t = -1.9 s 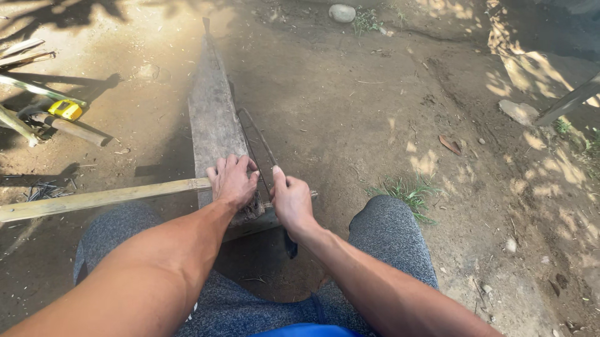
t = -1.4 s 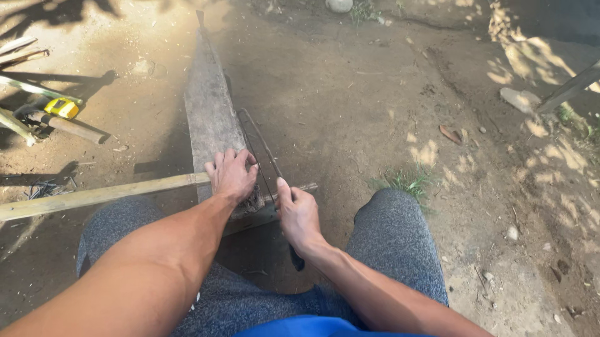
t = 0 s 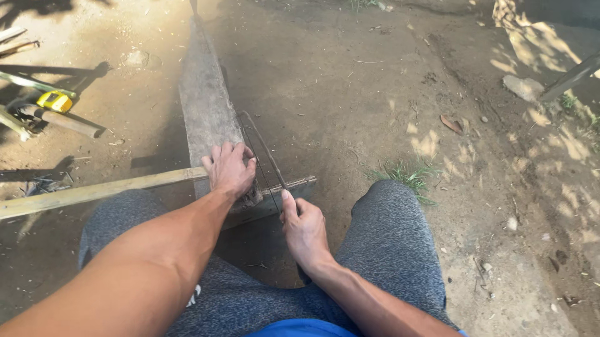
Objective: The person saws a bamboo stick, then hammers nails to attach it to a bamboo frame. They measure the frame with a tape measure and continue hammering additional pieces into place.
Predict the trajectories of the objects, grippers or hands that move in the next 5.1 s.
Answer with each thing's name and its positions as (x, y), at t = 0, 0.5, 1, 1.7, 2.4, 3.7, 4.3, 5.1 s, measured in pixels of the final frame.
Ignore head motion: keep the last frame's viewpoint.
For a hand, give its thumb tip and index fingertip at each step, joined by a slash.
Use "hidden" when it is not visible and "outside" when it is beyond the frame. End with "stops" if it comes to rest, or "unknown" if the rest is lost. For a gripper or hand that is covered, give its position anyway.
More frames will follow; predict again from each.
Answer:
hacksaw with dark handle: (277, 192) (282, 189) (266, 178) (275, 190) (277, 195) (273, 183) (275, 180) (274, 186)
right hand: (283, 190)/(282, 219) (296, 185)/(293, 212) (276, 173)/(274, 201) (285, 186)/(283, 215) (289, 191)/(286, 219) (283, 183)/(279, 210) (284, 183)/(279, 212) (279, 181)/(277, 209)

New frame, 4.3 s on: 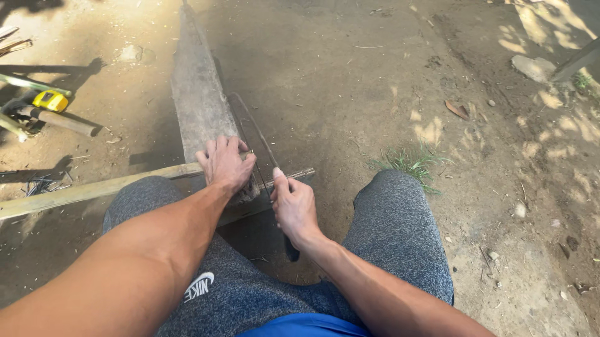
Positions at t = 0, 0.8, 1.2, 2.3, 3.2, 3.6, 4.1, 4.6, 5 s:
hacksaw with dark handle: (270, 173) (269, 180) (269, 177) (264, 170) (274, 185) (276, 187) (273, 180) (268, 170) (269, 173)
right hand: (279, 176)/(275, 205) (274, 174)/(273, 203) (274, 175)/(272, 204) (270, 168)/(271, 197) (281, 177)/(278, 205) (282, 179)/(280, 210) (280, 172)/(278, 202) (275, 164)/(277, 195) (274, 166)/(275, 197)

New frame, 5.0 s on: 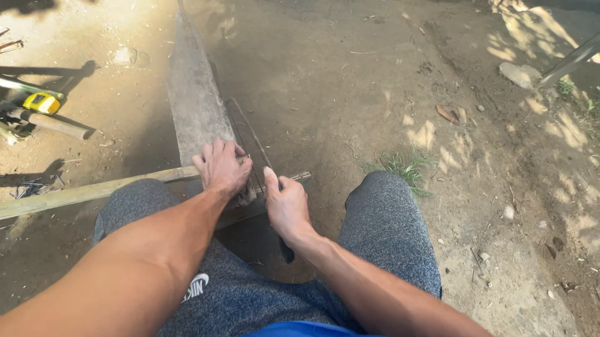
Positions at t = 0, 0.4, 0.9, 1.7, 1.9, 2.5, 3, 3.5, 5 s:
hacksaw with dark handle: (263, 175) (264, 175) (274, 192) (275, 189) (267, 170) (270, 185) (270, 188) (264, 178) (269, 184)
right hand: (269, 168)/(270, 198) (270, 169)/(271, 199) (282, 185)/(280, 214) (281, 178)/(279, 209) (272, 159)/(269, 187) (278, 177)/(278, 206) (280, 179)/(278, 210) (271, 164)/(269, 192) (279, 174)/(276, 203)

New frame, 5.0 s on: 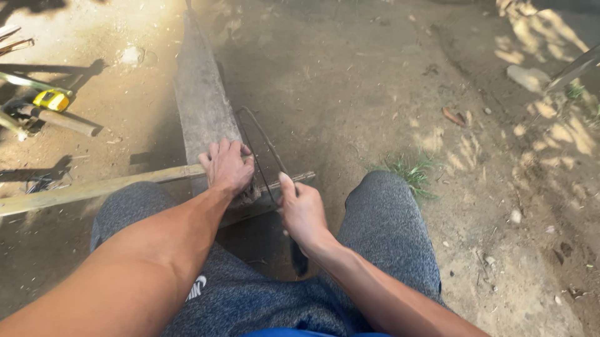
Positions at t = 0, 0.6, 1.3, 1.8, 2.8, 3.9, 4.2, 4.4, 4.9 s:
hacksaw with dark handle: (274, 185) (270, 179) (273, 194) (268, 187) (261, 172) (295, 170) (281, 158) (270, 166) (268, 169)
flat bamboo slat: (118, 183) (118, 184) (115, 184) (112, 188) (109, 191) (124, 183) (135, 181) (145, 179) (161, 160)
left hand: (250, 160)/(247, 154) (250, 159)/(246, 153) (247, 163)/(244, 157) (246, 162)/(241, 155) (247, 165)/(242, 158) (244, 175)/(245, 160) stops
right hand: (284, 176)/(280, 204) (283, 166)/(280, 195) (286, 183)/(283, 212) (283, 174)/(279, 204) (272, 160)/(269, 187) (298, 169)/(303, 186) (278, 164)/(287, 162) (282, 188)/(276, 173) (270, 185)/(273, 167)

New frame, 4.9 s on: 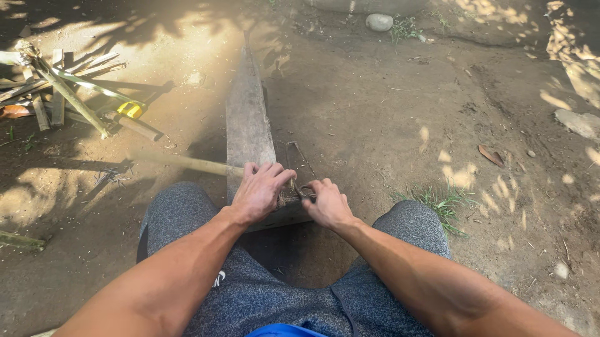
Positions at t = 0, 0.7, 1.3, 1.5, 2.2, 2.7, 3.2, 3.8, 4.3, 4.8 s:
hacksaw with dark handle: (307, 188) (304, 173) (304, 173) (304, 173) (304, 173) (304, 173) hidden hidden hidden hidden
flat bamboo slat: (211, 167) (188, 167) outside hidden hidden outside outside outside outside outside
left hand: (280, 189)/(293, 176) (255, 182)/(267, 164) outside unknown
right hand: (304, 202)/(309, 186) (275, 160)/(266, 169) outside outside unknown

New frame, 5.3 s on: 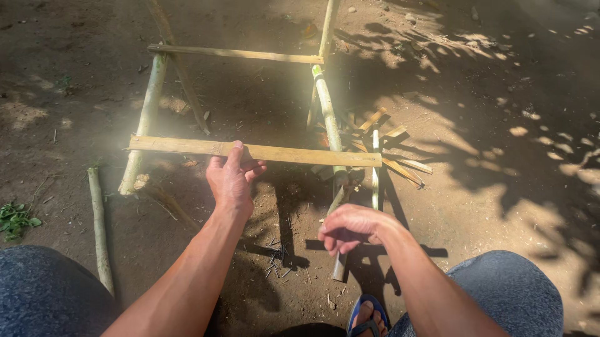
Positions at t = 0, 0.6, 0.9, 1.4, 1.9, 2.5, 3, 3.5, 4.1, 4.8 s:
flat bamboo slat: (256, 153) (270, 149) (275, 147) (255, 137) (239, 142) (240, 148) stops
claw hammer with wooden handle: (344, 253) (337, 231) (332, 226) (372, 197) (397, 178) (389, 189) (386, 182) (393, 186) (406, 186) (394, 191)
left hand: (238, 143)/(237, 150) (254, 142)/(255, 140) (258, 143)/(257, 140) (244, 132)/(242, 135) (231, 135)/(229, 142) (231, 139)/(230, 146) stops
right hand: (321, 230)/(322, 238) (328, 235)/(338, 238) (331, 220)/(333, 227) (367, 189)/(364, 197) (378, 174)/(381, 164) (377, 171)/(378, 155) (371, 166)/(371, 151) (379, 162)/(375, 162) (390, 159)/(385, 164) (375, 171)/(375, 161)

